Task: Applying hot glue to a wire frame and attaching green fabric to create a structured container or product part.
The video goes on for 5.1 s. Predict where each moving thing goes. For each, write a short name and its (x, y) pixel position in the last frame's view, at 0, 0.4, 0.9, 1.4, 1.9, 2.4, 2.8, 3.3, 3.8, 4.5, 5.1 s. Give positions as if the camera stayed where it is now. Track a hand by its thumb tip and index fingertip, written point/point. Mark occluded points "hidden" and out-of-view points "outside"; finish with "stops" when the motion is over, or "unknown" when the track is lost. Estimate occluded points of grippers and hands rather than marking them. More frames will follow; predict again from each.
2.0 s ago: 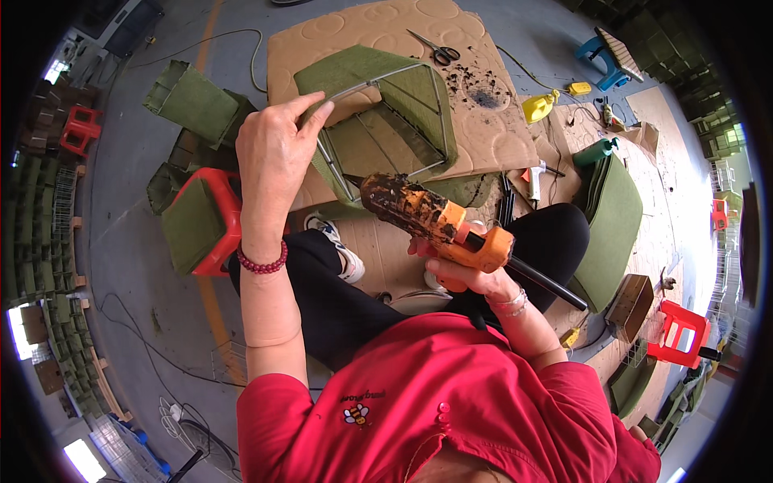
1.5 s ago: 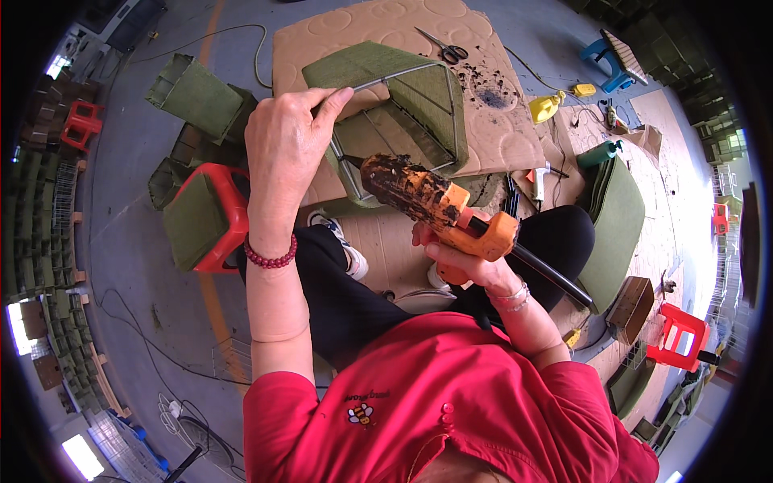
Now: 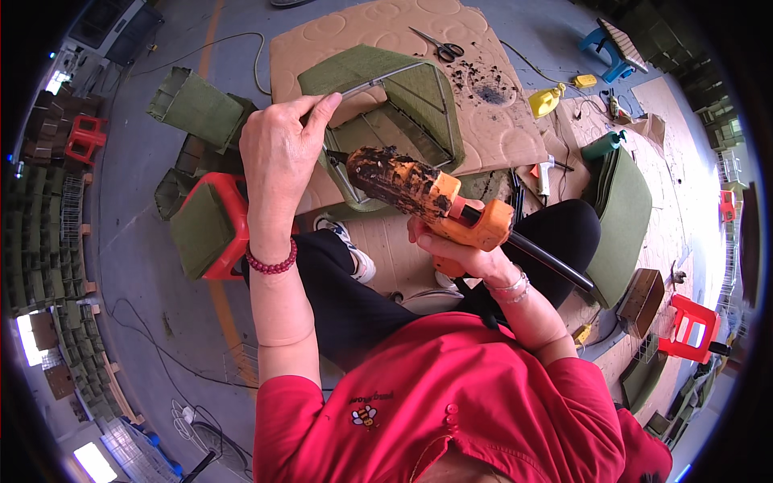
orange hot glue gun: (435, 203) (435, 206) (431, 201) (431, 208) (432, 211) (432, 214) (434, 219) (433, 218) (439, 225) (438, 251) (434, 256)
right hand: (418, 243)/(418, 236) (423, 249)/(422, 240) (418, 242)/(417, 232) (418, 251)/(420, 247) (420, 254)/(422, 247) (420, 258)/(421, 255) (423, 262)/(423, 256) (422, 260)/(422, 255) (427, 265)/(427, 257) (434, 286)/(439, 266) (429, 289)/(431, 271)

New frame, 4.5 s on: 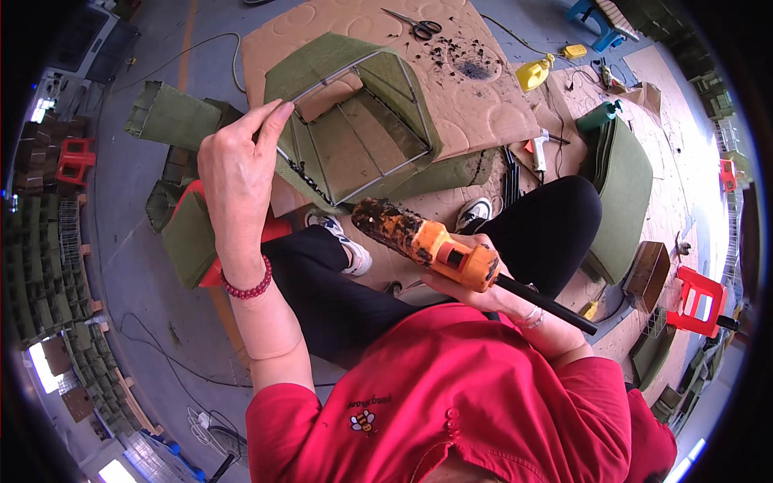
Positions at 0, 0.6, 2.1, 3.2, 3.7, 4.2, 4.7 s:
orange hot glue gun: (426, 243) (422, 247) (419, 241) (432, 235) (439, 233) (454, 228) (443, 232)
right hand: (424, 281)/(429, 258) (419, 283)/(421, 263) (411, 282)/(418, 264) (421, 277)/(424, 258) (426, 278)/(428, 257) (439, 269)/(440, 257) (432, 275)/(433, 262)

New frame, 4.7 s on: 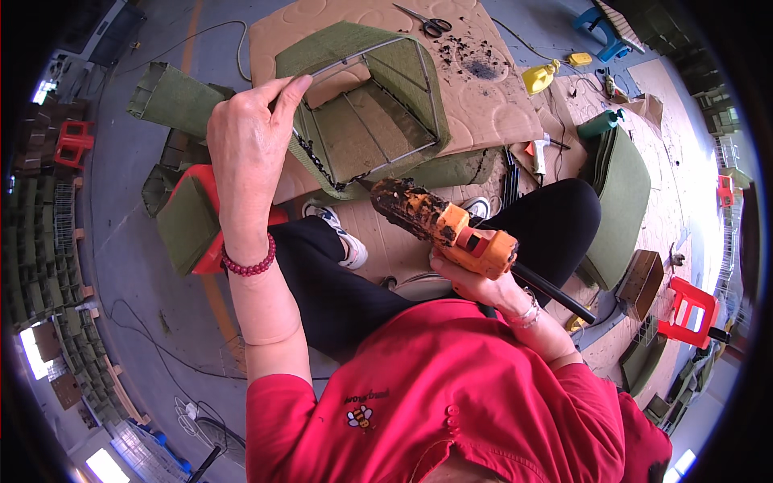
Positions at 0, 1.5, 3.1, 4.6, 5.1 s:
orange hot glue gun: (446, 226) (479, 214) (493, 194) (496, 198) (508, 196)
right hand: (433, 268)/(434, 256) (458, 256)/(461, 243) (480, 228)/(478, 211) (479, 236)/(476, 225) (489, 228)/(489, 210)

